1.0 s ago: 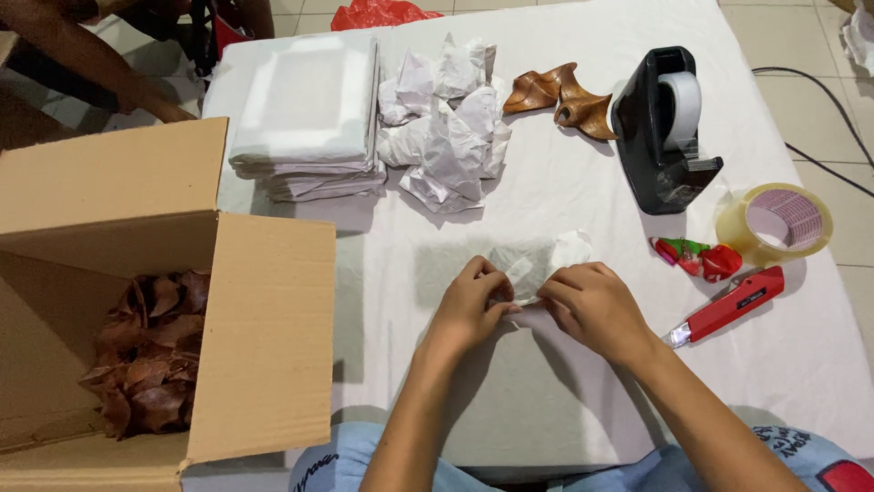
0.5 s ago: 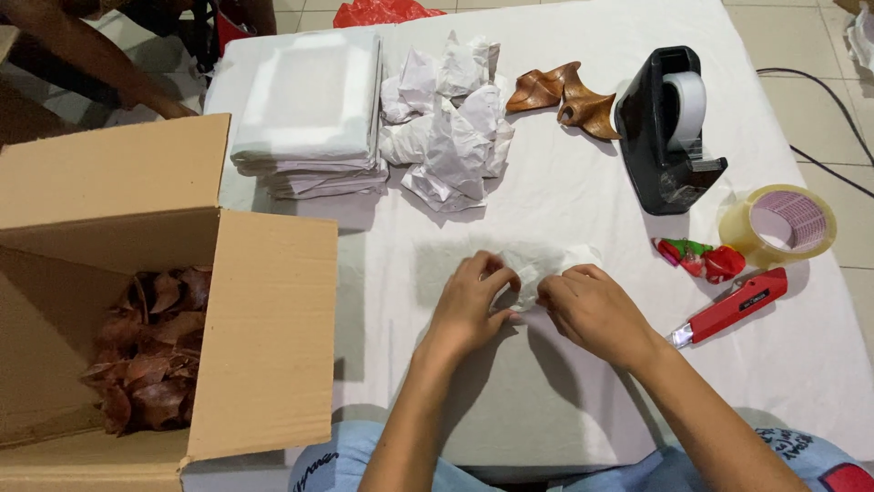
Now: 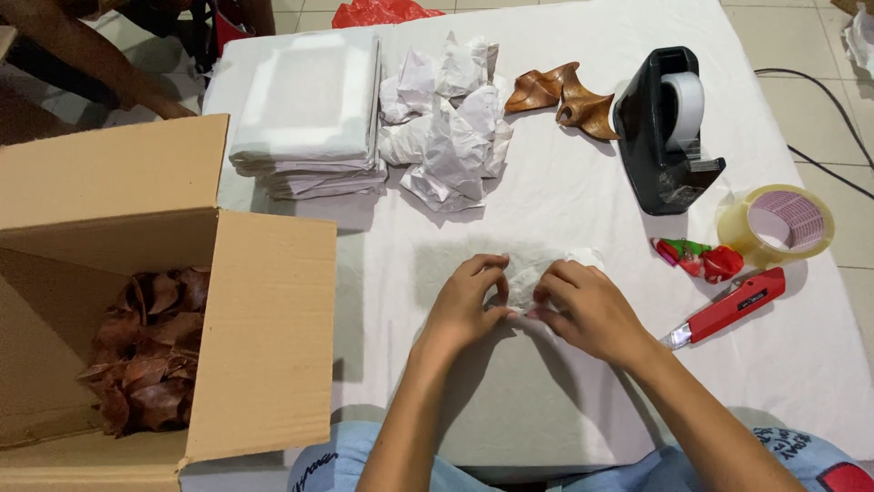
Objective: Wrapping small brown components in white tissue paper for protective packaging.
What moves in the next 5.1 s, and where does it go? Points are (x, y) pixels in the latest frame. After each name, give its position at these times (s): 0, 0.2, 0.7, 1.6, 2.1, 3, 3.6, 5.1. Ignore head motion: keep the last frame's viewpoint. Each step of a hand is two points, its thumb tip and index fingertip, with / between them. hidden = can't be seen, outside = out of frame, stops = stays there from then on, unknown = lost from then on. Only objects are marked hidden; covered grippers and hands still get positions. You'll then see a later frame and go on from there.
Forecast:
white tissue paper bundle: (527, 280) (522, 283) (521, 285) (515, 289) (507, 296) (509, 283) (508, 286) (519, 309)
left hand: (509, 314)/(502, 300) (511, 319)/(501, 307) (509, 322)/(499, 315) (503, 315)/(495, 309) (481, 301)/(478, 298) (485, 288)/(474, 299) (491, 312)/(467, 309) (507, 303)/(476, 305)
right hand: (539, 314)/(539, 297) (534, 304)/(537, 299) (537, 304)/(546, 303) (535, 306)/(546, 307) (533, 309)/(547, 309) (531, 298)/(542, 298) (531, 287)/(542, 289) (524, 300)/(551, 308)

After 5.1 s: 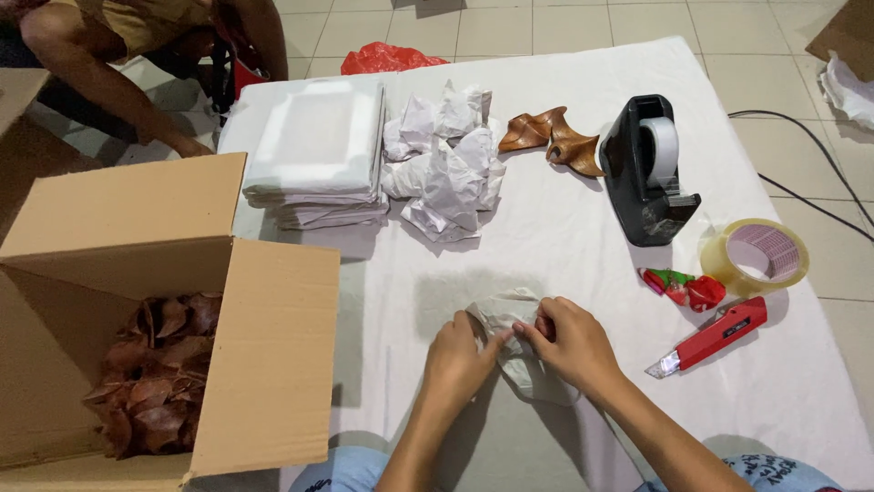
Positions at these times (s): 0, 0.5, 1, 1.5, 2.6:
white tissue paper bundle: (515, 338) (508, 349) (515, 330) (521, 334) (534, 344)
left hand: (503, 332)/(474, 334) (493, 328)/(480, 318) (496, 327)/(497, 318) (520, 386)/(510, 319) (526, 378)/(529, 304)
right hand: (520, 329)/(545, 337) (516, 336)/(536, 318) (506, 342)/(546, 339) (527, 312)/(524, 269) (552, 322)/(542, 303)

